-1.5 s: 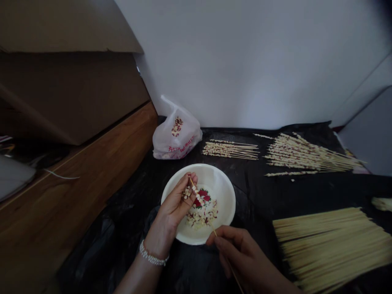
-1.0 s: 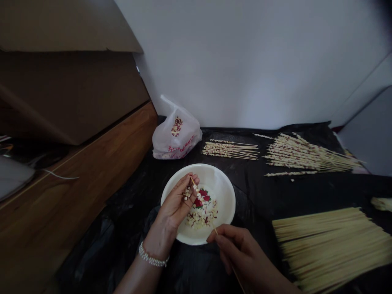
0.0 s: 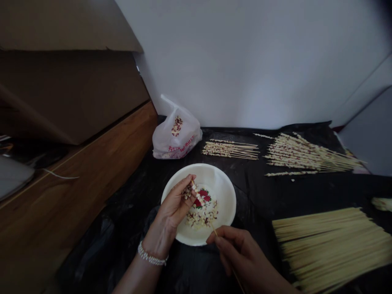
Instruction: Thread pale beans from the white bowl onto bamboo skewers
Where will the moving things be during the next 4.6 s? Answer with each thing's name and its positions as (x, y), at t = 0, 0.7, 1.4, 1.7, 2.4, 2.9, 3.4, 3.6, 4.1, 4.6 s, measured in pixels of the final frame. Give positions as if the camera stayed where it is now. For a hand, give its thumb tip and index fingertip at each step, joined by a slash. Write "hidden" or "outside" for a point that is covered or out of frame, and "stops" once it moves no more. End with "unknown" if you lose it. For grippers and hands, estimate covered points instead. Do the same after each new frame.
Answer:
left hand: (193, 177)/(193, 176) (194, 181)/(197, 174) (188, 178)/(191, 172) (194, 186)/(195, 175) (194, 183)/(192, 173) (193, 179)/(190, 173) (193, 181)/(191, 174) (192, 181)/(191, 174) (195, 193)/(188, 173) unknown
right hand: (212, 237)/(207, 248) (218, 227)/(210, 236) (215, 231)/(210, 242) (214, 232)/(210, 245) stops

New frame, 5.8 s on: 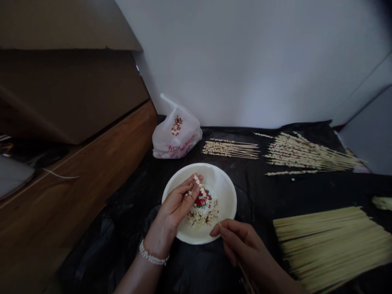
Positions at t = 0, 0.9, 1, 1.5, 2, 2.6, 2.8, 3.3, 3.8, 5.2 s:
bamboo skewer threaded with beans: (223, 229) (217, 231) stops
left hand: (196, 187)/(194, 171) (196, 193)/(192, 172) (196, 192)/(192, 171) (197, 194)/(192, 172) (198, 194)/(193, 172) (197, 193)/(192, 172) (197, 193)/(193, 171) (199, 194)/(195, 172) (197, 195)/(194, 174) (195, 195)/(190, 172)
right hand: (217, 226)/(210, 237) (212, 234)/(207, 246) (213, 234)/(207, 246) (212, 233)/(207, 245) (212, 233)/(206, 244) (212, 233)/(206, 246) stops

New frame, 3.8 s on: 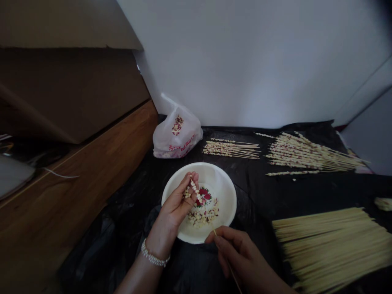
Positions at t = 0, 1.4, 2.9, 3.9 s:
left hand: (198, 195)/(195, 173) (195, 195)/(191, 172) (191, 178)/(195, 169) (194, 190)/(194, 172)

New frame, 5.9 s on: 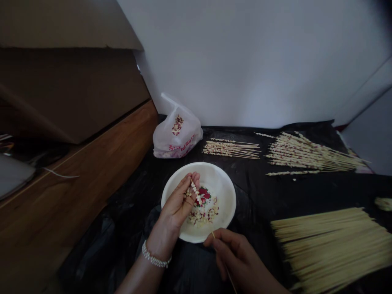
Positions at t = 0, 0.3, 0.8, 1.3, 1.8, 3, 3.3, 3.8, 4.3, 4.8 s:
bamboo skewer threaded with beans: (213, 234) (213, 233) (216, 233) (218, 231) (216, 233) (221, 230) (221, 229) (220, 229) (218, 231) (217, 233)
left hand: (192, 190)/(191, 173) (192, 188)/(190, 173) (192, 178)/(191, 173) (188, 174)/(191, 170) (193, 182)/(191, 173) (191, 184)/(192, 177) (190, 180)/(193, 175) (191, 182)/(192, 172) (190, 178)/(191, 170) (191, 178)/(189, 168)
right hand: (209, 236)/(204, 249) (209, 237)/(205, 250) (212, 236)/(207, 251) (214, 232)/(208, 245) (213, 235)/(207, 247) (216, 230)/(209, 241) (217, 229)/(209, 239) (216, 231)/(210, 243) (214, 235)/(209, 247) (213, 235)/(208, 249)

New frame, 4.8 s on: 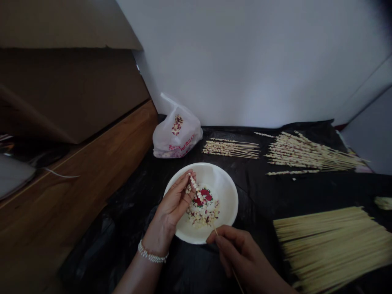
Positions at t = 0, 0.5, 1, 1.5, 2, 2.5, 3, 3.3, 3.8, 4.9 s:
bamboo skewer threaded with beans: (216, 232) (216, 232) (217, 232) (216, 232) (217, 231) (218, 228) (218, 229) (220, 227) (221, 225) hidden
handful of pale beans: (188, 189) (188, 190) (188, 191) (189, 189) (190, 190) (195, 192) (195, 196) (196, 197) (197, 198) (197, 194)
left hand: (190, 177)/(189, 168) (191, 178)/(190, 170) (192, 178)/(192, 172) (189, 175)/(190, 168) (189, 178)/(190, 171) (195, 177)/(198, 174) (199, 180)/(201, 180) (201, 182)/(201, 179) (202, 182)/(206, 180) (200, 183)/(201, 176)
right hand: (213, 235)/(208, 248) (212, 236)/(207, 248) (213, 235)/(206, 248) (213, 234)/(207, 246) (214, 234)/(207, 244) (214, 227)/(207, 236) (213, 226)/(207, 236) (214, 224)/(208, 232) (214, 222)/(208, 230) unknown

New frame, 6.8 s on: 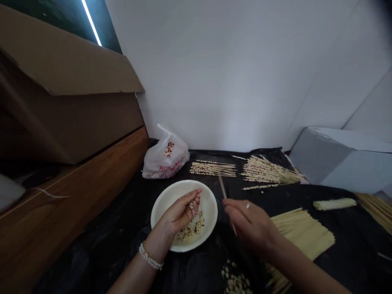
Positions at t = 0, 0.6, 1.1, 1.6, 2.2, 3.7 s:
bare bamboo skewer: (228, 206) (240, 230) (214, 203) (213, 207) (219, 241) (229, 250)
left hand: (198, 193)/(199, 190) (195, 195)/(195, 192) (196, 197)/(195, 186) (201, 204)/(200, 193) (200, 202)/(201, 197) (203, 205)/(206, 201)
right hand: (234, 216)/(223, 213) (236, 233)/(226, 232) (213, 206)/(205, 190) (217, 211)/(204, 198) (204, 213)/(197, 215) (208, 221)/(202, 225)

